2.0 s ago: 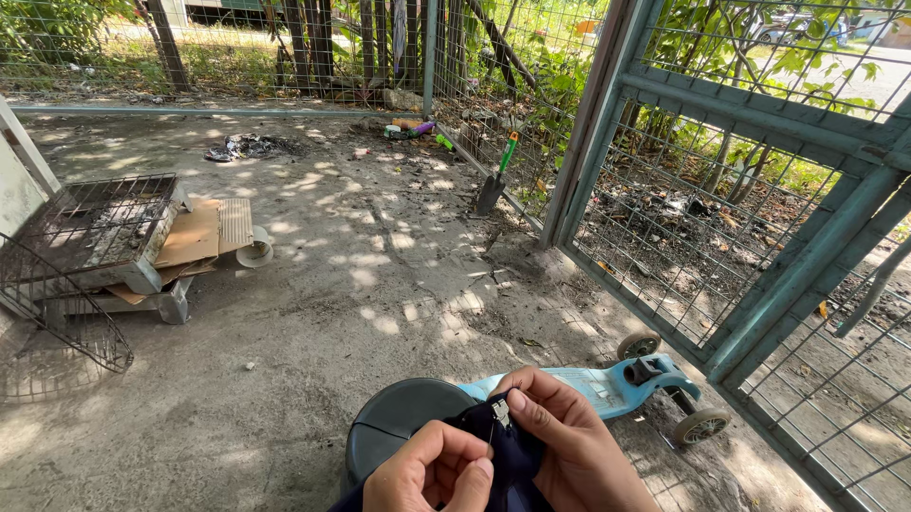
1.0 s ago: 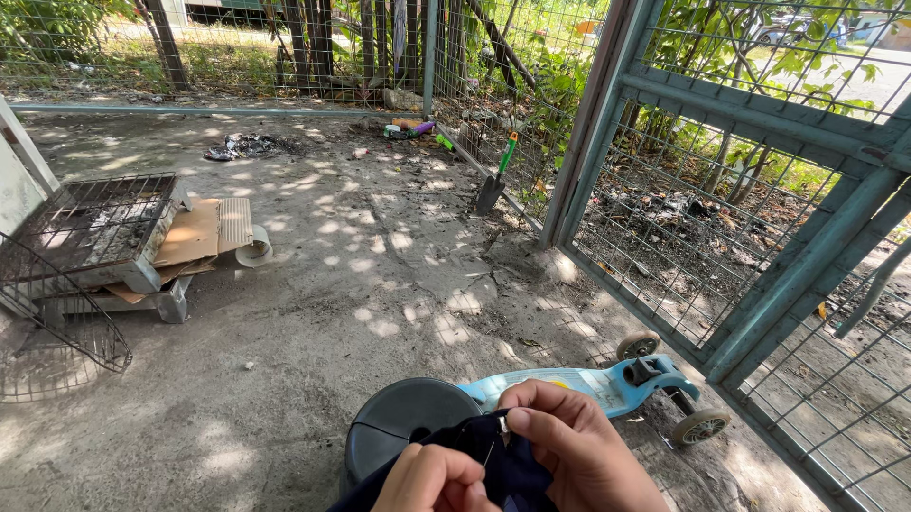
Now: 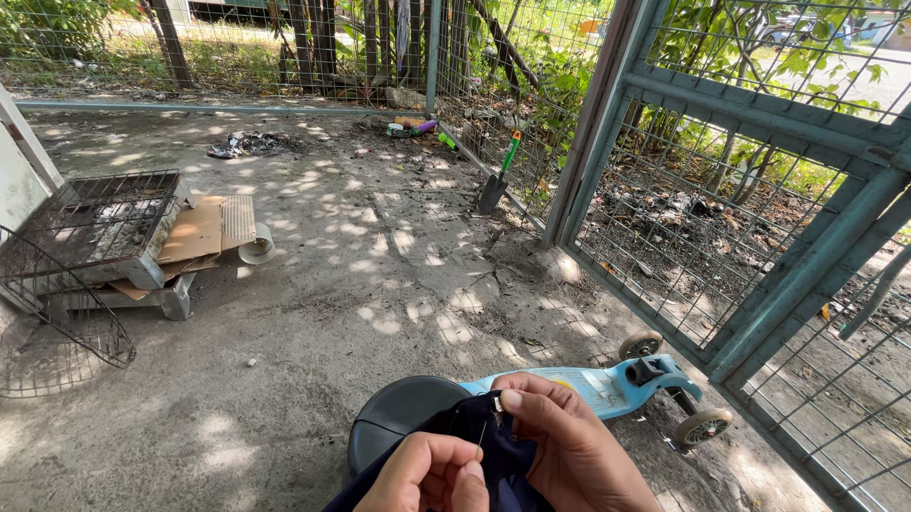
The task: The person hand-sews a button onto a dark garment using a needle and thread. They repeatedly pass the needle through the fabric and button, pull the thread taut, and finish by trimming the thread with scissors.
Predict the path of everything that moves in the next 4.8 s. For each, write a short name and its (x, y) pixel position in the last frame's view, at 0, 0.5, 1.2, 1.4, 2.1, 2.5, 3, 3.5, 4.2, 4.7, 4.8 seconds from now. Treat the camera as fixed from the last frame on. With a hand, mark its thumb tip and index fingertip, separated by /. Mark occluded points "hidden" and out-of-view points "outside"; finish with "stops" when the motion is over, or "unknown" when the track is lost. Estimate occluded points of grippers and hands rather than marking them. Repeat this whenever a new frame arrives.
dark navy garment with metal fastener: (495, 455) (499, 461) (505, 471) (490, 472) (476, 456) (467, 459) (484, 462) (485, 461) (499, 450) (491, 442) (496, 443)
sewing needle with dark thread: (481, 435) (484, 434) (493, 439) (473, 422) (430, 318) (301, 171) (275, 174) (419, 289) (465, 346) (436, 355) (448, 360)
left hand: (484, 453)/(473, 447) (470, 452)/(471, 444) (477, 447)/(452, 419) (470, 428)/(436, 409) (418, 322)/(430, 334) (307, 189)/(318, 197) (278, 179)/(279, 183) (417, 302)/(417, 292) (468, 345)/(461, 347) (436, 351)/(436, 358) (451, 360)/(451, 365)
right hand: (513, 396)/(499, 389) (513, 397)/(502, 386) (513, 411)/(495, 411) (501, 411)/(482, 406) (503, 388)/(487, 388) (500, 377)/(491, 390) (508, 386)/(499, 405) (508, 393)/(497, 404) (522, 392)/(514, 383) (516, 376)/(513, 363) (516, 373)/(513, 358)

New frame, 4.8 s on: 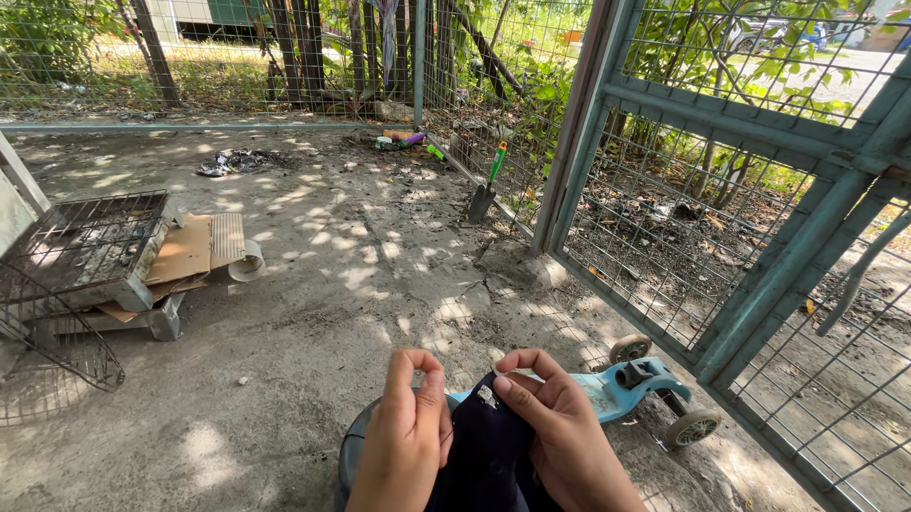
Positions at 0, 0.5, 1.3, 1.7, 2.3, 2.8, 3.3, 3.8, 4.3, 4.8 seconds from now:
dark navy garment with metal fastener: (487, 452) (468, 462) (472, 462) (484, 456) (480, 468) (473, 467) (477, 449) (479, 441) (485, 439) (471, 453)
sewing needle with dark thread: (437, 371) (431, 321) (432, 320) (444, 360) (450, 368) (443, 372) (411, 363) (432, 368) (456, 350) (449, 334)
left hand: (440, 371)/(440, 376) (426, 325)/(438, 331) (431, 321)/(440, 329) (438, 362)/(439, 362) (445, 372)/(452, 372) (439, 379)/(444, 377) (411, 361)/(421, 366) (434, 363)/(432, 370) (453, 354)/(443, 351) (448, 334)/(445, 338)
right hand: (504, 382)/(501, 367) (481, 392)/(475, 380) (499, 420)/(484, 393) (497, 396)/(487, 385) (493, 447)/(490, 417) (483, 454)/(491, 432) (505, 406)/(496, 405) (503, 387)/(494, 380) (493, 389)/(485, 384) (490, 419)/(476, 408)

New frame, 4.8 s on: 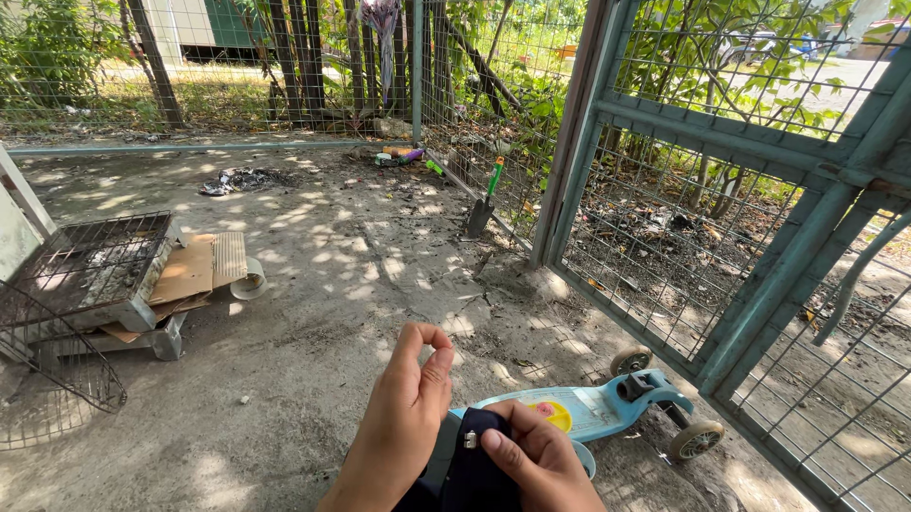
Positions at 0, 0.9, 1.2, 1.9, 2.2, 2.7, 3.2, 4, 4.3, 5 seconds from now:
dark navy garment with metal fastener: (473, 469) (456, 454) (465, 447) (469, 459) (462, 465) (476, 455) (479, 457) (489, 452) (487, 454) (495, 449)
sewing needle with dark thread: (448, 350) (439, 366) (428, 382) (425, 401) (442, 362) (462, 438) (475, 456) (477, 480) (479, 484) (493, 478)
left hand: (448, 350)/(444, 354) (439, 371)/(445, 375) (421, 381)/(425, 381) (422, 398)/(424, 399) (445, 367)/(448, 370) (457, 436)/(450, 425) (448, 460)/(448, 452) (455, 485)/(448, 489) (456, 488)/(449, 492) (477, 485)/(473, 479)
right hand: (491, 435)/(477, 424) (468, 441)/(490, 416) (463, 469)/(472, 426) (490, 425)/(486, 411) (475, 439)/(474, 419) (498, 469)/(507, 450) (497, 458)/(507, 448) (507, 470)/(520, 467) (508, 474)/(517, 472) (516, 477)/(529, 452)

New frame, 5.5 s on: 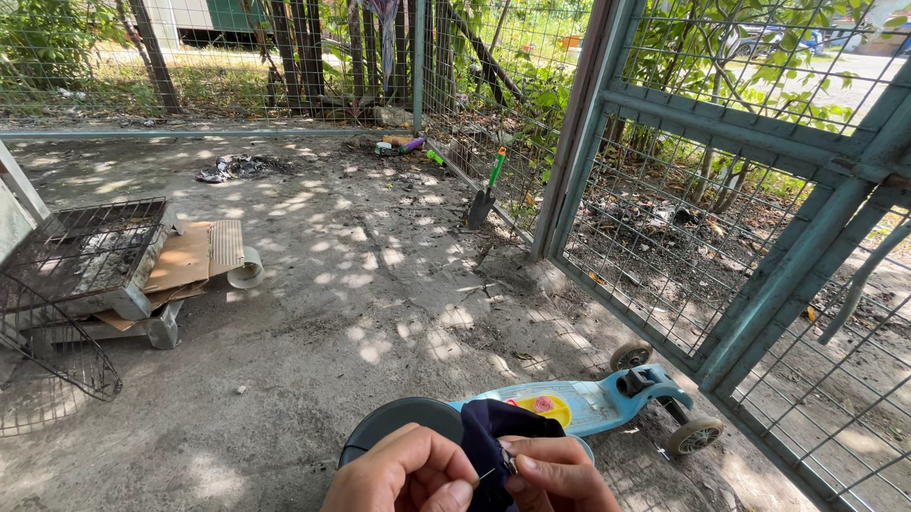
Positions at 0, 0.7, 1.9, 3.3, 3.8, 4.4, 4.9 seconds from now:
dark navy garment with metal fastener: (491, 448) (489, 447) (487, 445) (478, 461) (472, 471) (460, 460) (457, 459)
sewing needle with dark thread: (485, 475) (486, 481) (492, 454) (509, 415) (483, 410) (427, 305) (352, 217)
left hand: (458, 485)/(454, 478) (462, 483)/(457, 485) (478, 460)/(453, 426) (391, 439)/(407, 384) (474, 411)/(472, 402) (422, 303)/(438, 321) (352, 218)/(363, 221)
right hand: (518, 474)/(523, 465) (514, 494)/(524, 477) (505, 452)/(511, 448) (512, 443)/(519, 432) (489, 437)/(493, 424) (480, 422)/(479, 406) (472, 425)/(469, 409)

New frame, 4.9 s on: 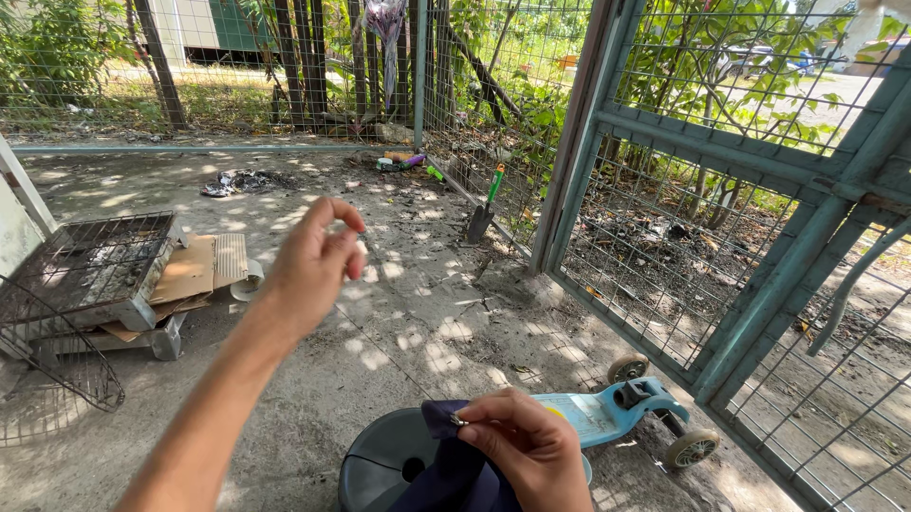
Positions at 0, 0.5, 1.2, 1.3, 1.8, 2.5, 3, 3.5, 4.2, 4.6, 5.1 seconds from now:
dark navy garment with metal fastener: (455, 469) (456, 470) (459, 470) (457, 470) (466, 467) (480, 465) (479, 465) (479, 464) (471, 462) (466, 466) (459, 481)
sewing needle with dark thread: (356, 232) (278, 194) (301, 231) (293, 233) (332, 306) (469, 491) (468, 495) (476, 496) (465, 472) (473, 439) (466, 425)
left hand: (355, 233)/(366, 235) (271, 191)/(278, 193) (297, 233)/(295, 230) (287, 236)/(285, 234) (332, 307)/(336, 314) (435, 497)/(430, 497) (434, 500)/(432, 496) (444, 506)/(452, 498) (451, 485)/(454, 474) (448, 451)/(428, 435) (463, 421)/(451, 424)
right hand: (470, 436)/(468, 420) (477, 475)/(476, 458) (483, 469)/(483, 451) (480, 473)/(482, 455) (492, 481)/(496, 468) (499, 490)/(506, 481) (494, 492)/(504, 479) (503, 496)/(504, 482) (483, 474)/(490, 467) (473, 469)/(480, 458) (472, 465)/(476, 445)

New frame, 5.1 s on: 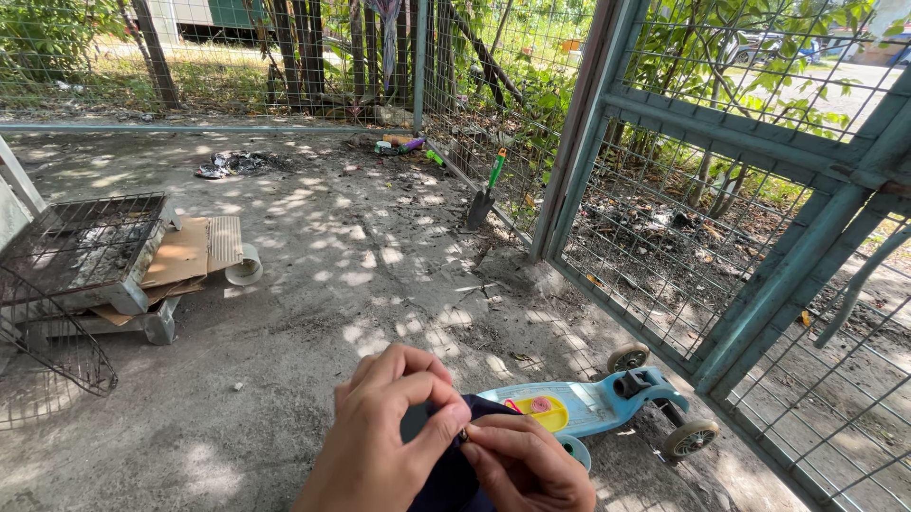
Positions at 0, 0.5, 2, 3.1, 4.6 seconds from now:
dark navy garment with metal fastener: (458, 469) (450, 461) (449, 443) (476, 453) (473, 453)
sewing needle with dark thread: (467, 414) (399, 259) (303, 195) (462, 485) (432, 410)
left hand: (464, 410)/(452, 413) (390, 261)/(413, 276) (300, 200)/(300, 196) (429, 482)/(429, 479) (425, 419)/(433, 423)
right hand: (472, 453)/(476, 434) (470, 452)/(474, 433) (460, 461)/(460, 448) (487, 489)/(502, 479) (494, 466)/(505, 461)

